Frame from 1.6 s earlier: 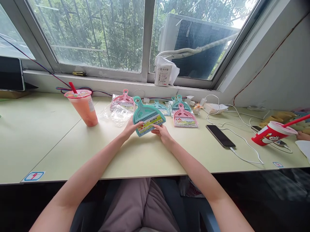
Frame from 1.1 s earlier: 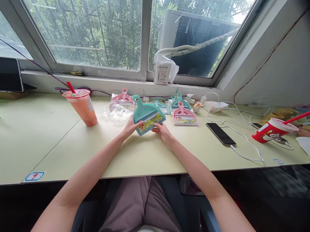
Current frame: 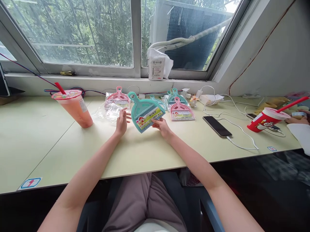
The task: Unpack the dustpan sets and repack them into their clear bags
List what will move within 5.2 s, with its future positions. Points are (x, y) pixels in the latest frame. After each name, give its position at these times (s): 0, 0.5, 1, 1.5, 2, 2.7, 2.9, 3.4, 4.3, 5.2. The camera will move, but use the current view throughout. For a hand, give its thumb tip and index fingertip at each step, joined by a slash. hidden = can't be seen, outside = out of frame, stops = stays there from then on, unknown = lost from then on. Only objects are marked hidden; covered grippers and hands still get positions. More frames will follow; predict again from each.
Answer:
teal dustpan and brush set: (146, 113) (145, 115) (146, 118) (144, 124) (142, 124) (145, 113) (149, 111) (148, 112) (146, 112) (149, 112)
clear plastic bag: (109, 113) (110, 118) (112, 121) (111, 122) (118, 116) (145, 99) (150, 101) (149, 104) (148, 105) (149, 112)
left hand: (125, 111)/(128, 108) (123, 118)/(128, 118) (129, 119)/(128, 123) (124, 119)/(125, 118) (127, 114)/(130, 113) (138, 114)/(140, 114) (144, 119)/(146, 117) (145, 123)/(144, 118) (144, 123)/(143, 116) (149, 126)/(148, 121)
right hand: (151, 119)/(152, 119) (151, 120)/(152, 119) (151, 122)/(152, 121) (151, 126)/(151, 124) (148, 126)/(149, 124) (149, 120)/(151, 119) (152, 118)/(153, 117) (159, 114)/(155, 117) (152, 118)/(155, 116) (154, 118)/(157, 115)

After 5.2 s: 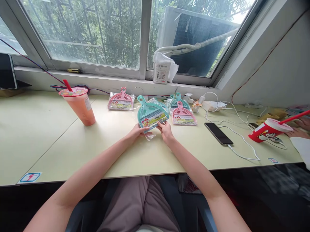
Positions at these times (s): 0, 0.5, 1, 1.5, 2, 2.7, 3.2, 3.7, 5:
teal dustpan and brush set: (152, 115) (151, 114) (151, 116) (147, 116) (146, 116) (149, 117) (154, 113) (150, 113) (148, 117)
clear plastic bag: (152, 114) (151, 115) (150, 118) (147, 120) (145, 120) (149, 120) (154, 115) (150, 116) (148, 119)
left hand: (152, 128)/(151, 123) (148, 122)/(147, 118) (149, 123)/(147, 120) (143, 123)/(142, 120) (140, 123)/(141, 121) (145, 125)/(147, 123) (149, 123)/(149, 121) (141, 119)/(137, 113) (144, 123)/(140, 119)
right hand: (157, 121)/(159, 118) (156, 120)/(159, 118) (157, 121)/(160, 119) (156, 123)/(154, 123) (158, 119)/(156, 120) (159, 122)/(159, 117) (164, 120)/(165, 117) (160, 120)/(163, 118) (156, 122)/(159, 118)

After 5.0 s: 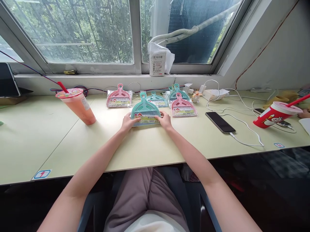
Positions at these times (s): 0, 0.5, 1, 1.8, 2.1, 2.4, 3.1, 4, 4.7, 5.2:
teal dustpan and brush set: (145, 111) (147, 108) (157, 94) (155, 95) stops
clear plastic bag: (145, 114) (148, 111) (158, 95) (155, 95) stops
pink dustpan: (119, 97) (119, 97) (119, 97) (119, 97) (119, 97) (119, 98) (127, 102) (142, 110) (148, 108) (146, 106)
pink brush with white bristles: (119, 98) (119, 98) (119, 98) (119, 98) (119, 98) (119, 99) (127, 103) (143, 111) (149, 108) (147, 107)
colorful paper label card: (118, 102) (118, 102) (118, 102) (118, 102) (118, 102) (119, 104) (127, 109) (143, 117) (154, 112) (155, 114)
clear plastic bag: (119, 99) (119, 99) (119, 99) (119, 99) (119, 99) (119, 100) (127, 105) (143, 113) (149, 110) (145, 103)
left hand: (142, 118)/(138, 115) (142, 115)/(139, 113) (151, 101)/(148, 101) (150, 100)/(144, 97) (136, 95)/(132, 93) (109, 103)/(105, 103) unknown
right hand: (155, 116)/(157, 112) (157, 113)/(160, 108) (154, 115)/(148, 114) (154, 117)/(149, 118) (151, 120)/(147, 121) (151, 121)/(146, 123) (151, 122)/(147, 124) (151, 121)/(147, 122) (156, 113)/(160, 111) (159, 111)/(159, 110)

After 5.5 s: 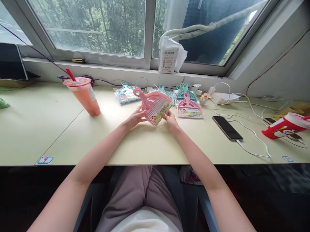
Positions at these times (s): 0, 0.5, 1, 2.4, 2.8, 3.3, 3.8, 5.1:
pink dustpan: (156, 105) (158, 106) (161, 105) (155, 112) (150, 119) (137, 120) (137, 121) (150, 126)
pink brush with white bristles: (156, 106) (159, 107) (162, 105) (158, 110) (156, 110) (166, 116) (163, 126) (150, 126)
colorful paper label card: (161, 114) (165, 114) (166, 113) hidden (160, 125) hidden hidden hidden
clear plastic bag: (148, 102) (127, 96) (127, 98) (111, 100) stops
left hand: (145, 111)/(147, 103) (121, 101)/(125, 98) (120, 103)/(124, 103) (152, 117)/(150, 112) (150, 111)/(149, 110) (133, 109)/(133, 112) (134, 114)/(133, 113) (150, 117)/(151, 115)
right hand: (159, 111)/(161, 111) (162, 112)/(166, 110) (165, 111)/(168, 109) (153, 115)/(152, 109) (154, 113)/(156, 113) (166, 108)/(168, 110) (166, 119)/(166, 118) (154, 115)/(156, 113)

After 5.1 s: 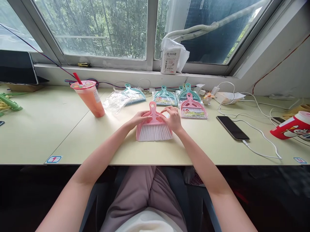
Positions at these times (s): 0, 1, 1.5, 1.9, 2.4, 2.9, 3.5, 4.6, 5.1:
pink dustpan: (154, 126) (154, 129) (151, 122) (143, 111) (150, 116) (151, 118) stops
pink brush with white bristles: (154, 126) (154, 129) (151, 123) (144, 112) (150, 117) (151, 118) (152, 118) stops
colorful paper label card: hidden hidden hidden (168, 125) (155, 122) (152, 126) (153, 125) (156, 123) (155, 124)
left hand: (154, 117)/(155, 115) (155, 118)/(155, 120) (149, 117)/(150, 117) (141, 111)/(140, 107) (148, 114)/(149, 110) (151, 116)/(152, 112) (152, 114)/(152, 112) (151, 119)/(153, 111) (152, 119)/(154, 110)
right hand: (158, 115)/(160, 113) (156, 119)/(157, 117) (164, 112)/(162, 112) (167, 118)/(165, 118) (159, 115)/(162, 117) (154, 117)/(155, 118) (154, 117)/(157, 118) (162, 118)/(164, 111) (162, 119)/(165, 112)

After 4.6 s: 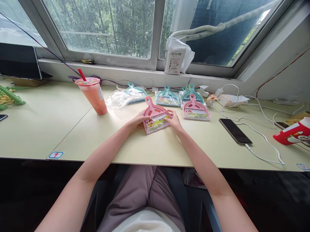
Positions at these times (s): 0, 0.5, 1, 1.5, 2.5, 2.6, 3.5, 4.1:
colorful paper label card: (158, 123) (157, 123) (158, 123) (157, 123) (157, 119) (157, 116) (159, 116) (160, 116)
left hand: (153, 118)/(155, 110) (154, 119)/(156, 110) (154, 122)/(157, 111) (154, 121)/(157, 111) (152, 118)/(153, 108) (152, 116)/(152, 106) (152, 111)/(154, 105) (129, 108)/(132, 99)
right hand: (165, 118)/(167, 111) (165, 119)/(168, 112) (165, 118)/(168, 112) (165, 118)/(168, 113) (168, 113)/(171, 109) unknown

